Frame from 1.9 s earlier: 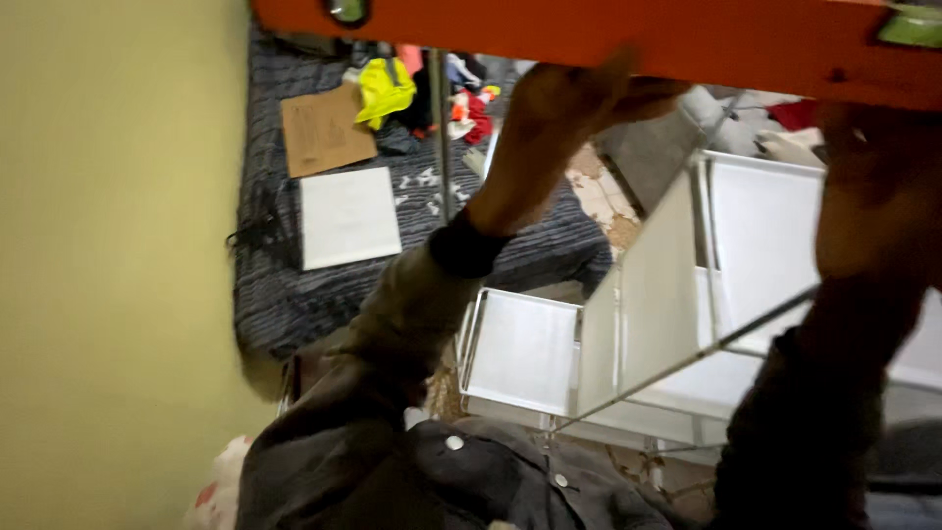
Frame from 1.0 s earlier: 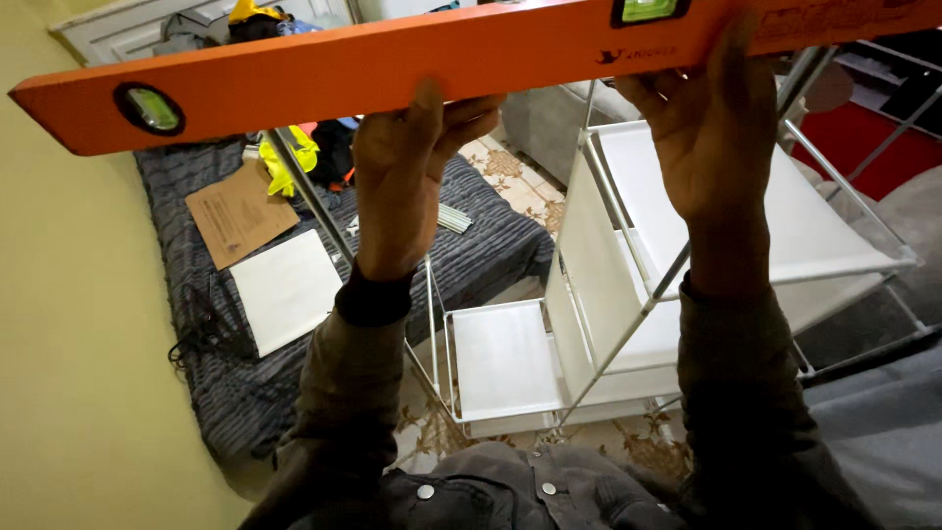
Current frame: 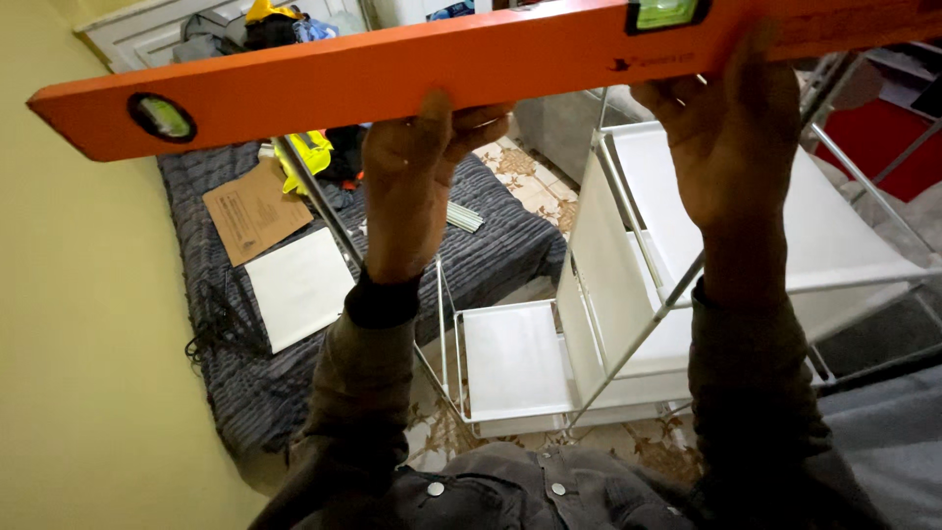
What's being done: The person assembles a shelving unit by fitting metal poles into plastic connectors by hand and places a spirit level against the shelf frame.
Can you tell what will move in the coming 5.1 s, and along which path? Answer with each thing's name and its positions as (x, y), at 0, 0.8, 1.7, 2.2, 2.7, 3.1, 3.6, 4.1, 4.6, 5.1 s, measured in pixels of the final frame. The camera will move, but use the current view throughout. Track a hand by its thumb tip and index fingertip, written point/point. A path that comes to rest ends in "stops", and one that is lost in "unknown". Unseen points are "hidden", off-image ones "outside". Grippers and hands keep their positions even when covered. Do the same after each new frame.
orange spirit level: (662, 40) (691, 33) (536, 42) (532, 47) (530, 61) (536, 64) (557, 62) (560, 61) (566, 72) (525, 70)
left hand: (432, 104)/(468, 81) (459, 95)/(496, 65) (608, 127)/(584, 35) (659, 118)/(667, 68) (709, 95)/(719, 77) (725, 92)/(736, 64) (737, 102)/(745, 77) (739, 112)/(750, 68) (736, 133)/(743, 66) (707, 120)/(723, 79)
right hand: (764, 52)/(709, 28) (801, 54)/(750, 26) (735, 183)/(745, 171) (685, 204)/(680, 165) (684, 204)/(645, 209) (693, 212)/(656, 231) (694, 215)/(663, 240) (693, 217)/(662, 237) (687, 228)/(659, 250) (695, 208)/(663, 223)

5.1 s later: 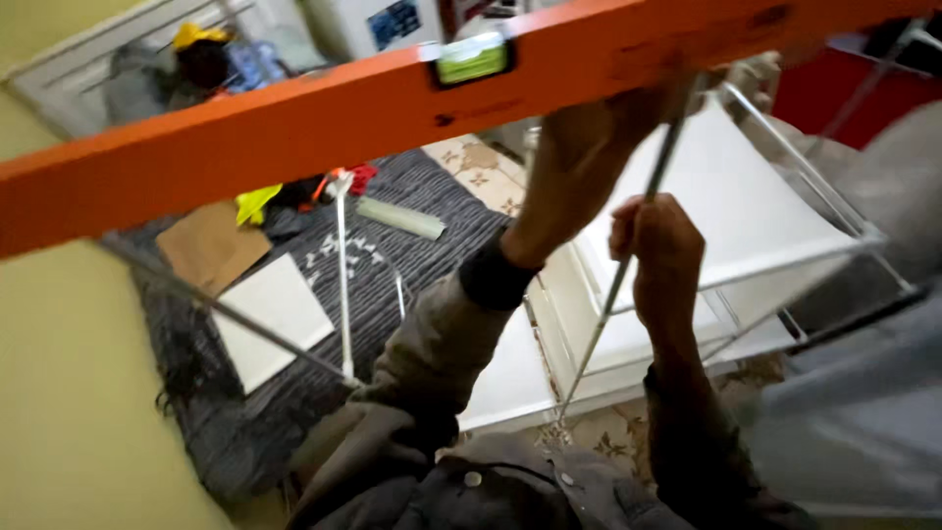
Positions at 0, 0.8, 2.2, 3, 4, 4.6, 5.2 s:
orange spirit level: (474, 85) (563, 62) (641, 38) (608, 194) (506, 348) (390, 367) (336, 388)
left hand: (655, 123)/(667, 82) (511, 113)/(511, 82) (393, 119)/(415, 93) (382, 267)/(382, 238) (377, 363)/(365, 353) (309, 359)/(322, 345) (304, 385)/(307, 373)
right hand: (655, 207)/(627, 223) (676, 180)/(700, 127) (757, 39)/(731, 29) (718, 196)/(681, 174) (555, 358)/(544, 346) (444, 376)/(430, 380) (427, 404)/(421, 430)

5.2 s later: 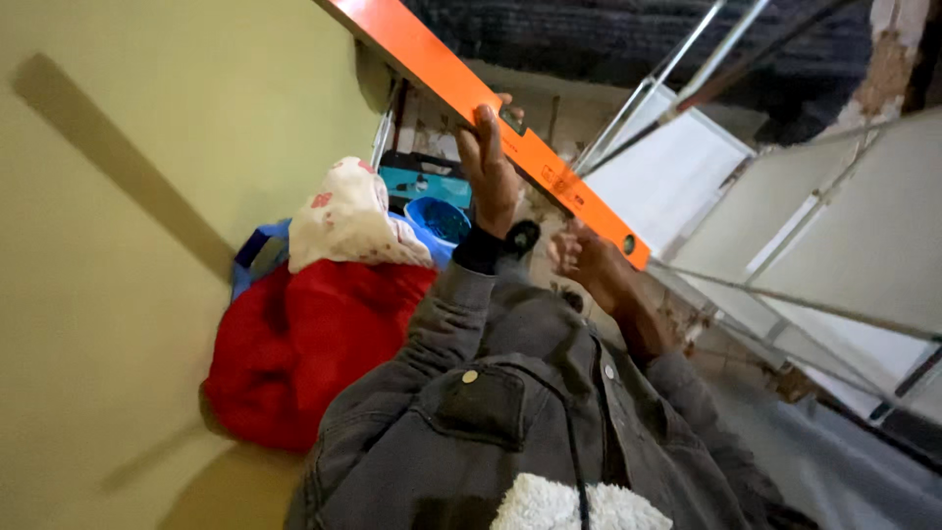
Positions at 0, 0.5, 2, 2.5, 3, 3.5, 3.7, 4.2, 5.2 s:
orange spirit level: (508, 135) (514, 103) (520, 48) (525, 8) outside outside outside (532, 15) outside
left hand: (481, 115)/(490, 96) (502, 102)/(511, 89) (566, 70)/(561, 76) (546, 40)/(543, 48) outside/(540, 4) (543, 4)/outside (531, 14)/outside outside outside
right hand: (583, 222)/(556, 237) (536, 225)/(563, 198) (558, 142)/(567, 96) (533, 114)/(548, 69) (526, 69)/(546, 28) (526, 63)/(543, 16) (519, 57)/(533, 11) (560, 10)/outside outside

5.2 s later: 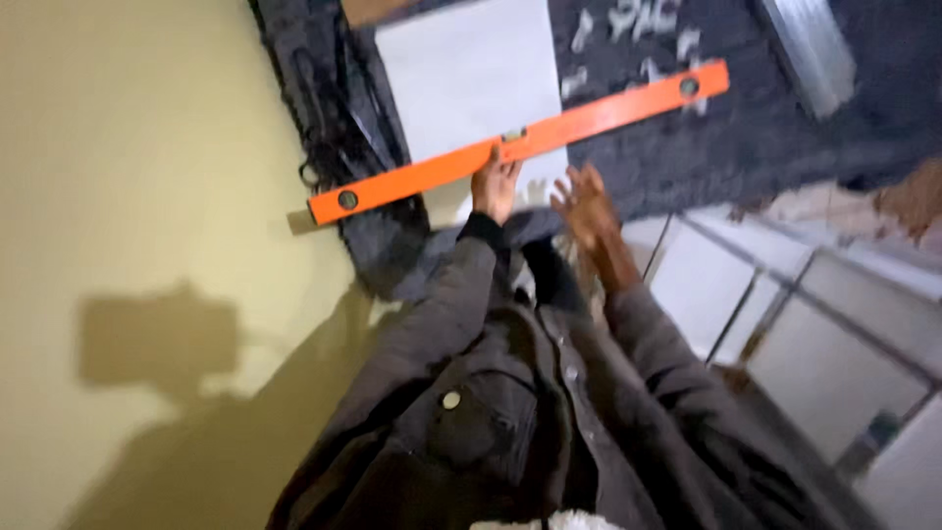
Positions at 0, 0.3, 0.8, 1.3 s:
left hand: (492, 148)/(498, 138) (502, 150)/(508, 143) (513, 147)/(533, 146) (582, 207)/(586, 216)
right hand: (587, 175)/(587, 160) (592, 178)/(587, 178) (585, 179)/(576, 176) (629, 252)/(622, 243)

